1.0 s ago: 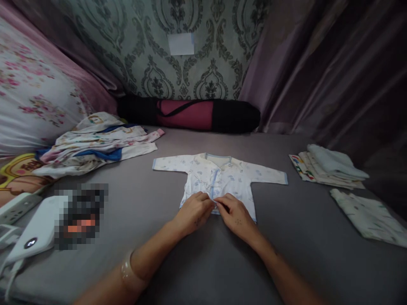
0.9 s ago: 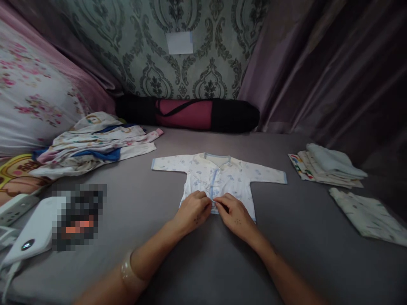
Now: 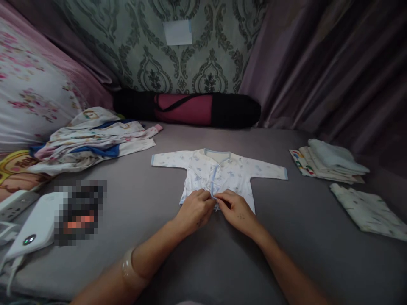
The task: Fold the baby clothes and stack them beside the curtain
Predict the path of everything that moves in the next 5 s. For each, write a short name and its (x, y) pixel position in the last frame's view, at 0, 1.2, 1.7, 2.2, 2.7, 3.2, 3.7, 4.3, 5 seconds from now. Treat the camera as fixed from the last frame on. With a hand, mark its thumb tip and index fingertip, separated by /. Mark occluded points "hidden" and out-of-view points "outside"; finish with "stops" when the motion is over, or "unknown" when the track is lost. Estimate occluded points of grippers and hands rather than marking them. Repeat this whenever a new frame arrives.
left hand: (214, 206)/(213, 208) (199, 193)/(194, 183) (218, 174)/(207, 158) (219, 175)/(206, 157) (215, 171)/(212, 159) (214, 171)/(217, 170) (214, 171)/(220, 166) (220, 175)/(222, 174) (220, 180)/(221, 177)
right hand: (219, 200)/(211, 198) (220, 182)/(217, 181) (208, 161)/(210, 161) (208, 155)/(208, 153) (227, 149)/(223, 149) (225, 162)/(221, 163) (229, 156)/(224, 155) (224, 164)/(227, 155) (227, 165)/(226, 156)

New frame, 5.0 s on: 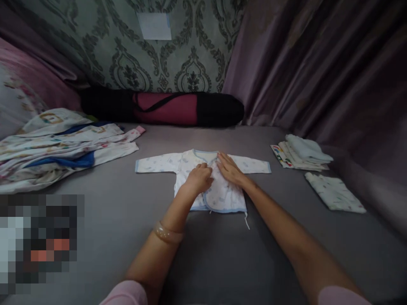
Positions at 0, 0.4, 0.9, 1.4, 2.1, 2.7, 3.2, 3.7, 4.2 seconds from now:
left hand: (211, 181)/(211, 177) (213, 202)/(217, 181) (204, 205)/(206, 189) (224, 159)/(230, 155) (226, 161)/(229, 162) unknown
right hand: (217, 165)/(215, 156) (223, 196)/(219, 180) (233, 247)/(221, 222) (218, 175)/(214, 167) (207, 198)/(205, 180) (201, 246)/(195, 213) (183, 181)/(177, 175) (179, 197)/(169, 185) (203, 184)/(201, 168)

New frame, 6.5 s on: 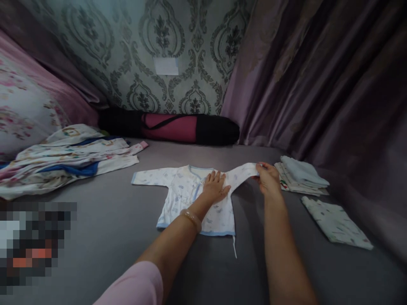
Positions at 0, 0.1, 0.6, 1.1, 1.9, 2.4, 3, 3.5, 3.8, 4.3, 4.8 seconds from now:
left hand: (229, 187)/(224, 174) (230, 187)/(224, 174) (228, 189)/(225, 174) (197, 166)/(198, 171) (196, 177)/(198, 173) (178, 170)/(178, 171) (143, 177)/(137, 178) (144, 175)/(141, 176) (142, 167)/(140, 170) (164, 151)/(161, 157) (196, 162)/(196, 167)
right hand: (256, 164)/(258, 162) (251, 161)/(252, 157) (224, 162)/(224, 159) (214, 163)/(214, 160) (216, 172)/(214, 168) (206, 177)/(215, 171) (188, 180)/(194, 171) (176, 180)/(182, 170) (171, 179)/(177, 169) (181, 174)/(180, 168) (214, 168)/(205, 173)

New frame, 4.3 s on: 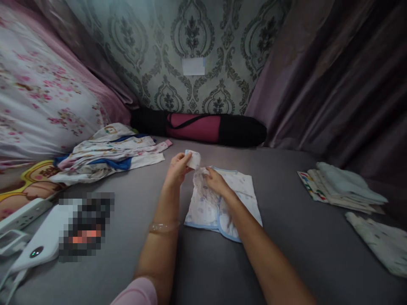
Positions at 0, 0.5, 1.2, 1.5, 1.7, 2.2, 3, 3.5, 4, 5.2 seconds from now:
left hand: (194, 152)/(189, 157) (224, 164)/(223, 170) (202, 179)/(208, 171) (202, 179)/(208, 171) (207, 177)/(212, 169) (216, 181)/(213, 172) (219, 181)/(214, 170) (226, 185)/(223, 174) (215, 182)/(211, 172) (194, 231)/(198, 216)
right hand: (206, 175)/(204, 169) (240, 171)/(230, 176) (236, 179)/(236, 172) (237, 182)/(237, 174) (236, 181)/(233, 172) (218, 184)/(221, 174) (235, 185)/(243, 175) (236, 183)/(241, 175) (223, 186)/(224, 177) (261, 256)/(260, 262)

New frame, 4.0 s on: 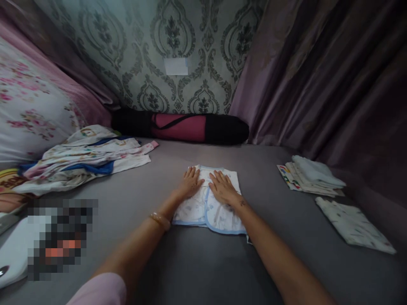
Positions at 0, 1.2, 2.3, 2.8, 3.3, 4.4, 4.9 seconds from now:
white baby shirt with blue trim: (211, 197) (211, 198) (212, 198) (212, 185) (215, 179) stops
left hand: (202, 180)/(198, 170) (182, 229)/(186, 214) (177, 219)/(186, 214) (183, 189)/(188, 186) (192, 167)/(196, 165) (190, 164)/(189, 167) (210, 173)/(211, 172)
right hand: (210, 183)/(210, 174) (244, 243)/(244, 249) (250, 225)/(238, 218) (247, 196)/(240, 192) (239, 174)/(236, 172) (237, 172)/(238, 176) (221, 173)/(217, 171)

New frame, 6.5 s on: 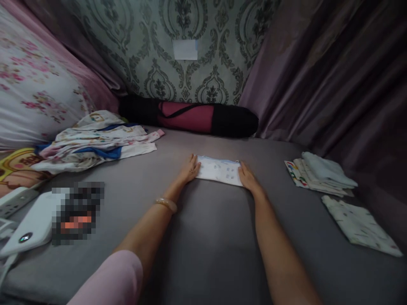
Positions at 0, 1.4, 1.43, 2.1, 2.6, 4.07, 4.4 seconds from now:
left hand: (199, 163)/(196, 156) (194, 164)/(194, 160) (194, 164)/(194, 160) (191, 162)/(191, 158) (187, 160)/(188, 157) (199, 170)/(199, 163) (199, 171)/(199, 164)
right hand: (240, 168)/(240, 162) (216, 168)/(217, 162) (216, 168)/(217, 162) (204, 168)/(207, 161) (195, 167)/(199, 158) (218, 169)/(222, 162) (228, 170)/(230, 164)

